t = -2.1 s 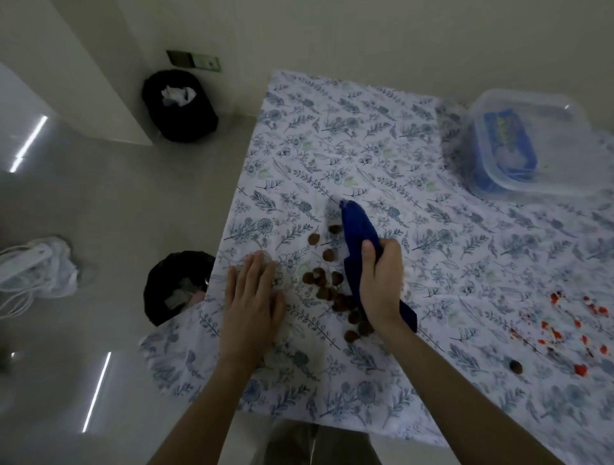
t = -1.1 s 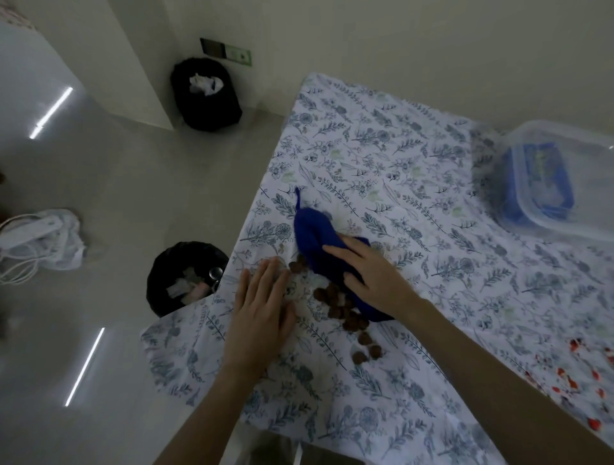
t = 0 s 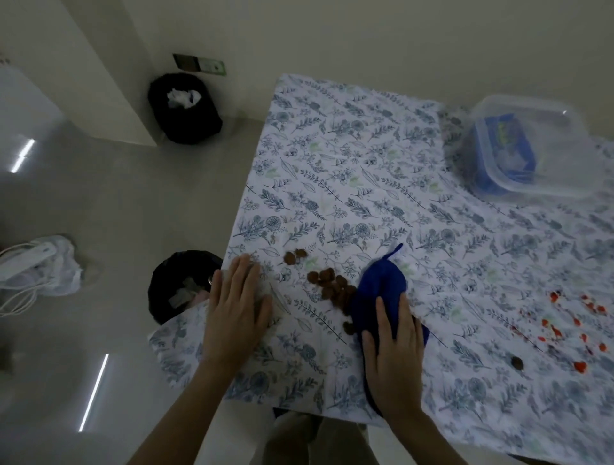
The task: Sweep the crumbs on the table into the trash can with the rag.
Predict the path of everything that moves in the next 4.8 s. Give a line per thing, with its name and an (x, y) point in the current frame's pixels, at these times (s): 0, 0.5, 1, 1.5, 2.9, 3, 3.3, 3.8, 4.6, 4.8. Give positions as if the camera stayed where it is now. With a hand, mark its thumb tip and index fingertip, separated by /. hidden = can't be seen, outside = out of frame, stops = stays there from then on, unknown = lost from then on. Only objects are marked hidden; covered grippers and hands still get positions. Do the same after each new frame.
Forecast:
blue rag: (382, 316) (330, 263) (360, 239) (338, 251) (321, 286) (315, 281) (315, 264) (310, 226) (340, 280) (332, 287)
pile of brown crumbs: (331, 286) (300, 270) (295, 271) (295, 271) (283, 264) (279, 264) (273, 259) (272, 261) (263, 285) (263, 285)
left hand: (266, 293)/(255, 266) (258, 292)/(249, 265) (261, 293)/(249, 263) (261, 293)/(247, 263) (249, 290)/(238, 262) (250, 289)/(239, 261) (232, 292)/(217, 272) (229, 304)/(212, 286) (215, 328)/(207, 315) (211, 332)/(205, 318)
right hand: (368, 329)/(380, 303) (319, 271)/(327, 250) (360, 234)/(365, 219) (340, 248)/(342, 229) (293, 297)/(329, 265) (289, 290)/(323, 258) (305, 275)/(314, 248) (304, 231)/(295, 207) (331, 281)/(345, 259) (323, 291)/(337, 266)

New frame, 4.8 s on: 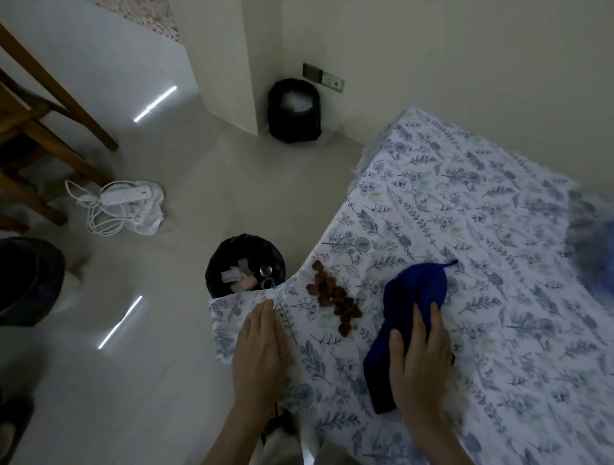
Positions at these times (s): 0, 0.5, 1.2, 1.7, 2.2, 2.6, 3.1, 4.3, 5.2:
blue rag: (405, 326) (306, 260) (382, 328) (324, 296) (456, 390) outside outside (430, 337) (412, 328)
pile of brown crumbs: (333, 296) (275, 270) hidden hidden hidden hidden hidden hidden hidden
single brown crumb: outside outside outside outside outside outside outside hidden (375, 310)
left hand: (277, 321)/(270, 306) (273, 323)/(267, 312) (278, 324)/(273, 307) (279, 326)/(273, 312) (392, 351)/(382, 320) (505, 417)/(511, 378) (571, 422)/(547, 384) (376, 317)/(373, 294) (303, 307)/(289, 281)
right hand: (397, 327)/(414, 307) (301, 262)/(314, 241) (382, 336)/(388, 304) (311, 312)/(327, 276) (445, 406)/(458, 369) outside outside (422, 348)/(429, 329) (397, 329)/(420, 307)

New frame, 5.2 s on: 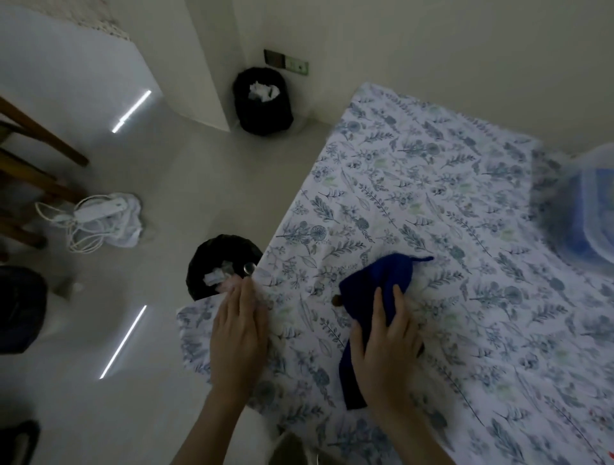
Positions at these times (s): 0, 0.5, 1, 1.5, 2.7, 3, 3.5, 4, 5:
blue rag: (372, 314) (276, 247) (378, 305) (580, 459) outside (578, 406) outside outside outside
left hand: (258, 306)/(245, 281) (227, 308)/(219, 282) (280, 316)/(278, 286) (519, 399)/(509, 366) (563, 388)/(567, 356) (544, 363)/(543, 339) (491, 330)/(486, 304) (492, 331)/(490, 307) (493, 328)/(493, 305)
right hand: (357, 318)/(380, 293) (260, 247)/(283, 229) (372, 306)/(392, 284) outside/(599, 445) outside (579, 439)/(580, 407) outside outside outside

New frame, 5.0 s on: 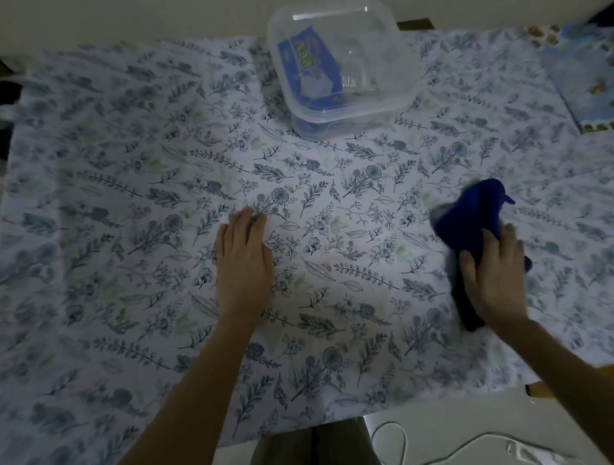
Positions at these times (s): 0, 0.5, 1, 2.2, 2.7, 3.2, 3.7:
blue rag: (476, 244) (310, 296) (398, 218) (349, 272) (325, 214) (436, 277) (345, 243)
left hand: (259, 239)/(260, 216) (257, 244)/(257, 218) (260, 243)/(256, 210) (258, 243)/(257, 212) (258, 240)/(255, 210) (261, 240)/(257, 212) (272, 245)/(268, 222)
right hand: (469, 249)/(486, 239) (314, 326)/(316, 298) (386, 222)/(400, 215) (358, 298)/(355, 267) (317, 224)/(326, 209) (433, 298)/(436, 268) (350, 266)/(350, 241)

